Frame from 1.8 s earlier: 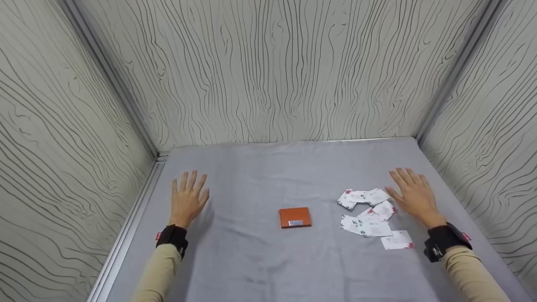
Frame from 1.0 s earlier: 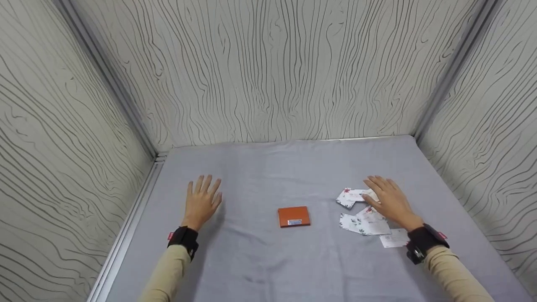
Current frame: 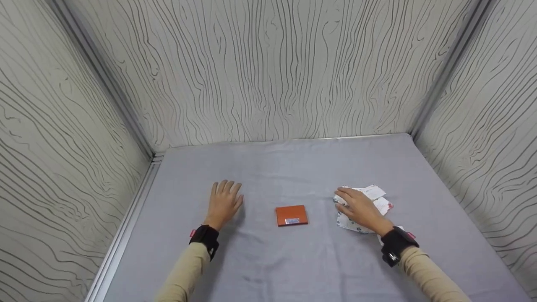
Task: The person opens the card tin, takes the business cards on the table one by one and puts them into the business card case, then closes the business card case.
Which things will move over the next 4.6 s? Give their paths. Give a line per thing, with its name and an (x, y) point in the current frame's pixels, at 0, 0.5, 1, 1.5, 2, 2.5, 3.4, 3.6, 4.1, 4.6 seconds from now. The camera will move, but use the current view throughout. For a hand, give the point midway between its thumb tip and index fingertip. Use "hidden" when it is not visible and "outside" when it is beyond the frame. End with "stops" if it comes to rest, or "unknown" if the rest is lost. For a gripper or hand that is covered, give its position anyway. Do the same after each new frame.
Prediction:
left hand: (248, 197) (265, 205) (285, 213) (289, 224) (289, 226) (289, 226) (289, 213) (288, 213) (290, 214) (288, 218)
right hand: (342, 206) (329, 216) (317, 221) (314, 225) stops

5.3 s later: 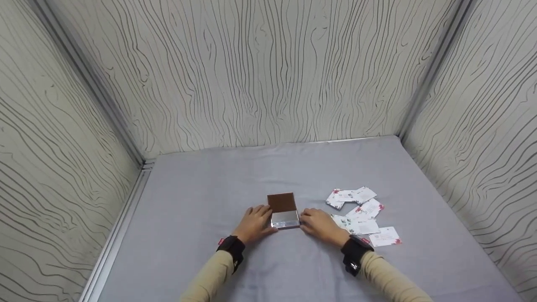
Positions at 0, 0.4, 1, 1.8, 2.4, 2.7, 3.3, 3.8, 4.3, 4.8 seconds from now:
white floral business card: (364, 226) (364, 226) (364, 226) (364, 226) (364, 226) (360, 226) (360, 225) (359, 223) (346, 215) (325, 210)
right hand: (307, 232) (307, 231) (311, 229) (334, 221) (359, 232) (363, 233) (363, 232) (360, 221) (350, 215) (328, 211)

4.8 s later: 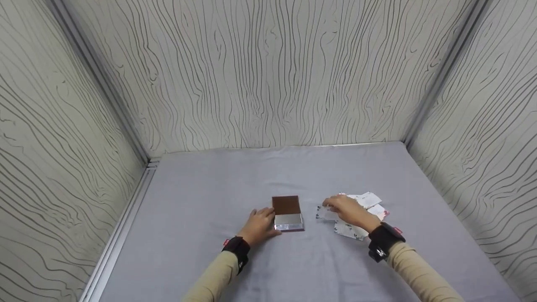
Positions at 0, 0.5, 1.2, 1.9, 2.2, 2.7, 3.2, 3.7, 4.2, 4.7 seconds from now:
white floral business card: (330, 214) (309, 210) (291, 211) (288, 216) (288, 218) stops
right hand: (333, 215) (316, 215) (297, 216) (296, 218) (294, 219) (294, 225) (293, 228) (293, 228) (293, 228) (305, 224)

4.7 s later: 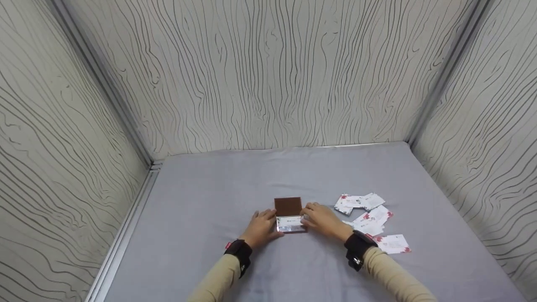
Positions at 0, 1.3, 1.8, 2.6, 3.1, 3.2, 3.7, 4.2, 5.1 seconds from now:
white floral business card: (370, 229) (370, 229) (365, 231) (368, 231) (355, 224) (352, 222) (334, 215) (317, 212) (299, 214)
right hand: (308, 225) (374, 234) (374, 234) (375, 227) (364, 220) (360, 219) (344, 213) (328, 211) (309, 214)

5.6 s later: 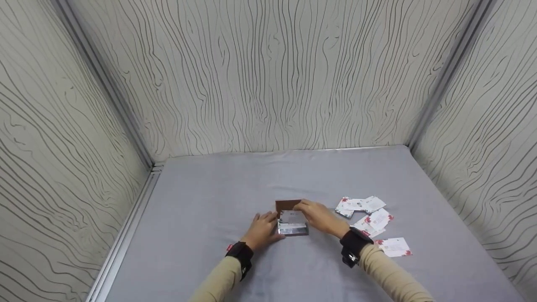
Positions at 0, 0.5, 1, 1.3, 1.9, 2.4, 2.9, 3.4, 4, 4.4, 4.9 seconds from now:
right hand: (304, 219) (303, 221) (300, 227) (298, 229) (298, 232) (298, 233) (298, 233) (299, 234) (300, 234) (305, 230) (319, 231)

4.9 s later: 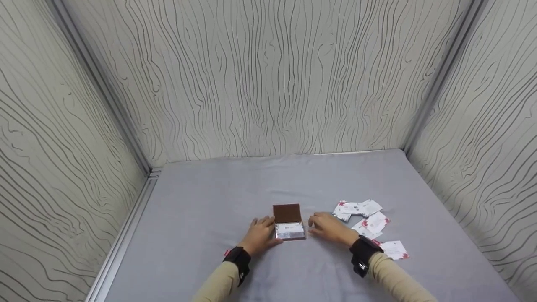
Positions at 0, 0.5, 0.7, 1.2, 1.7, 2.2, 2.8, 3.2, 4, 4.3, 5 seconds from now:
white floral business card: (351, 236) (351, 236) (351, 236) (351, 236) (350, 237) (350, 237) (350, 236) (351, 236) (351, 232) (346, 227) (330, 222)
right hand: (316, 235) (335, 240) (342, 242) (354, 244) (358, 245) (357, 244) (357, 244) (357, 237) (359, 230) (354, 226) (337, 222)

